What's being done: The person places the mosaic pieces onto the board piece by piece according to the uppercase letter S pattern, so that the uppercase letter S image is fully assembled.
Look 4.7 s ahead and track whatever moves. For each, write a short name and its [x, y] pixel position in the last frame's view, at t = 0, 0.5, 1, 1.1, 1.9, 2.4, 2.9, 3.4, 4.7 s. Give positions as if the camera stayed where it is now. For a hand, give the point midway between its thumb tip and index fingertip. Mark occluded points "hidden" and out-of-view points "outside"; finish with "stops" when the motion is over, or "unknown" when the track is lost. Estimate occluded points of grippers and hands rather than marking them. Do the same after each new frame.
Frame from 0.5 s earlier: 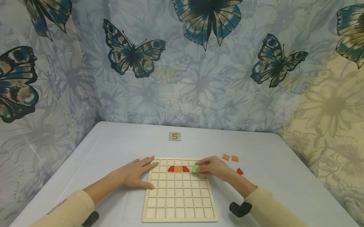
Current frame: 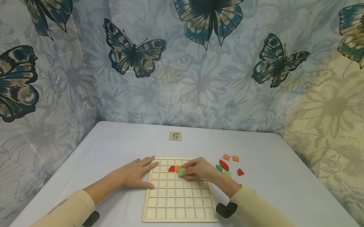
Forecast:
light green square tile: [182, 172] [174, 174] stops
right hand: [187, 171] [179, 173] [177, 174] [177, 174] [179, 168] [198, 152] [223, 147] [241, 152] [245, 170]

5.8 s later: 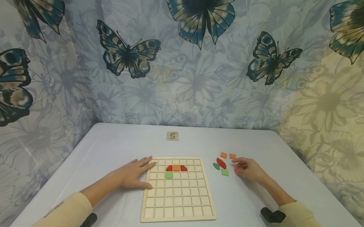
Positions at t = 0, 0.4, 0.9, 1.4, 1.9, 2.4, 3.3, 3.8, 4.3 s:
red quarter-circle tile: [237, 169] [238, 168] [236, 163] [226, 163] [215, 163] [201, 167] [181, 175] [170, 183] [169, 183]
right hand: [239, 169] [240, 169] [239, 165] [229, 164] [218, 165] [204, 169] [184, 177] [177, 180] [175, 182]

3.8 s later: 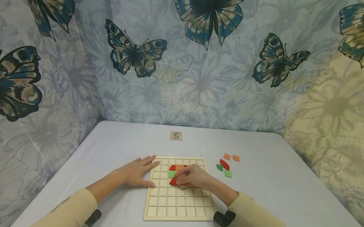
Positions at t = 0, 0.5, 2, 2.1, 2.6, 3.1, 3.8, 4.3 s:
right hand: [180, 180] [178, 181] [177, 181] [177, 180] [186, 171] [203, 157] [222, 148] [231, 145]

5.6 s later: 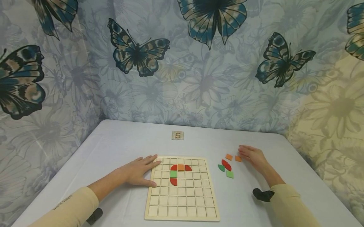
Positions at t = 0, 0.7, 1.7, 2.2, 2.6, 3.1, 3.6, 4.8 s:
orange square tile: [238, 158] [238, 158] [239, 159] [240, 157] [238, 154] [230, 157] [223, 161] [204, 172]
right hand: [246, 147] [243, 149] [243, 158] [244, 157] [242, 153] [234, 157] [227, 161] [207, 172]

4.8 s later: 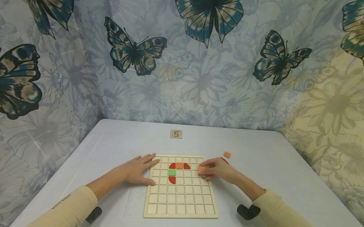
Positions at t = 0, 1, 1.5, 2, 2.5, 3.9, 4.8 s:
orange square tile: [202, 170] [186, 176] [182, 179] stops
right hand: [206, 170] [190, 177] [185, 178] [185, 179] [184, 179] [186, 177] [214, 156]

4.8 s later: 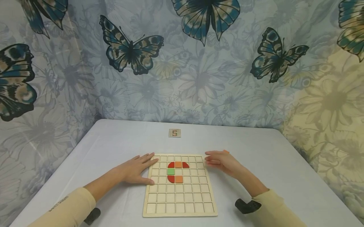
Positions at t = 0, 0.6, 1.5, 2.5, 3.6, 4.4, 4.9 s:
right hand: [213, 155] [226, 152] [224, 147] [223, 150] [223, 164] [222, 160] [217, 160]

